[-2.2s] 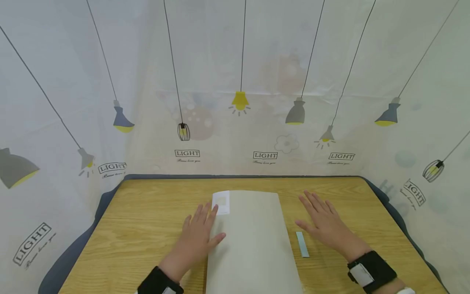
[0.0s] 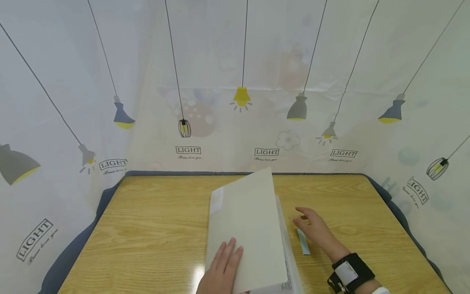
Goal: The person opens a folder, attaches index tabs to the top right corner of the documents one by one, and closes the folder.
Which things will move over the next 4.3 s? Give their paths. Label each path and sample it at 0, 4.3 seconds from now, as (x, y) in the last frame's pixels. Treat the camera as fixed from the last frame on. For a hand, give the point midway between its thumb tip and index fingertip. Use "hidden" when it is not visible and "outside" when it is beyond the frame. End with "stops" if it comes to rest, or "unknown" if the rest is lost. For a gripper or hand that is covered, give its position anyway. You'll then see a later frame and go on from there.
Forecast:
beige folder with documents: (248, 235) (210, 242)
left hand: (247, 260) (121, 251)
right hand: (293, 210) (284, 223)

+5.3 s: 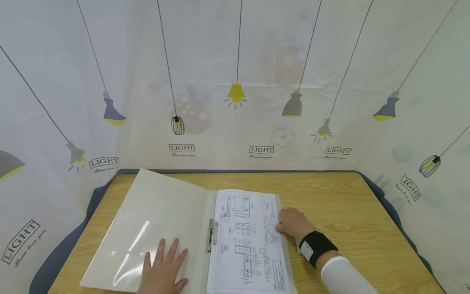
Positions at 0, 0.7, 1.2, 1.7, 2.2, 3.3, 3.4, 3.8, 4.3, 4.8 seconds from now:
left hand: (191, 259) (192, 264) (193, 259) (205, 249) (246, 242) (240, 222) (236, 220) (222, 225) stops

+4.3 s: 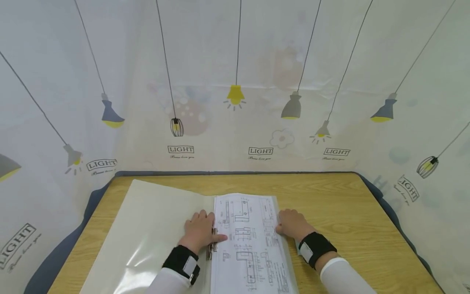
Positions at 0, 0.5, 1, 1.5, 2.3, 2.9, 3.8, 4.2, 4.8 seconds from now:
light blue index tab: hidden (300, 247) (299, 242) (298, 240) (296, 238) (296, 239) (298, 234) (294, 232) (270, 235)
left hand: (221, 228) (221, 227) (222, 227) (222, 227) (222, 227) (222, 227) (221, 227) (223, 226) (248, 229)
right hand: (279, 223) (279, 223) (291, 232) (295, 239) (295, 240) (299, 241) (299, 235) (293, 231) (272, 235)

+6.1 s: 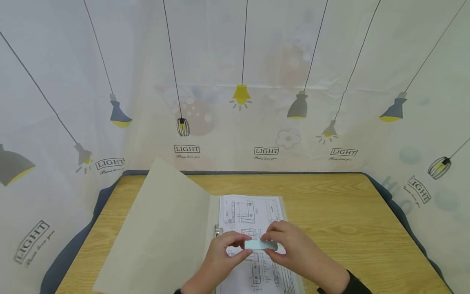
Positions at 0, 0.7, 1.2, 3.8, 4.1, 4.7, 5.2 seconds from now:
light blue index tab: (261, 245) (258, 245) (254, 247) (279, 222) (278, 222) (281, 220) (282, 220)
right hand: (262, 243) (260, 241) (257, 243) (271, 220) (271, 220) (274, 217) (274, 217)

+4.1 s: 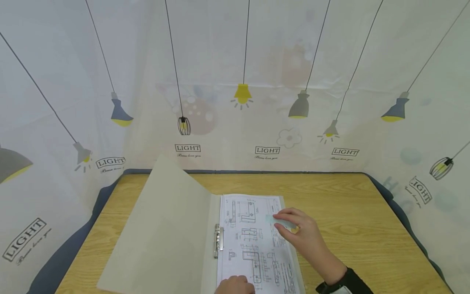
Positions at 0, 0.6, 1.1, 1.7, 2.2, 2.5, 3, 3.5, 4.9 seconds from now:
light blue index tab: (280, 221) (283, 219) (283, 219) (284, 220) (286, 215) (287, 204) (287, 196) (281, 198) hidden
right hand: (272, 219) (275, 216) (275, 216) (275, 217) (279, 210) (281, 199) (281, 192) (279, 195) (278, 194)

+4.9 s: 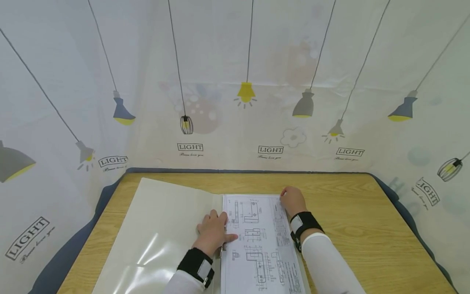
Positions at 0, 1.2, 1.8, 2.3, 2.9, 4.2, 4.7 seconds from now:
left hand: (233, 226) (233, 226) (233, 226) (233, 226) (256, 219) (283, 207) (286, 206)
right hand: (281, 195) (285, 196) (289, 200) stops

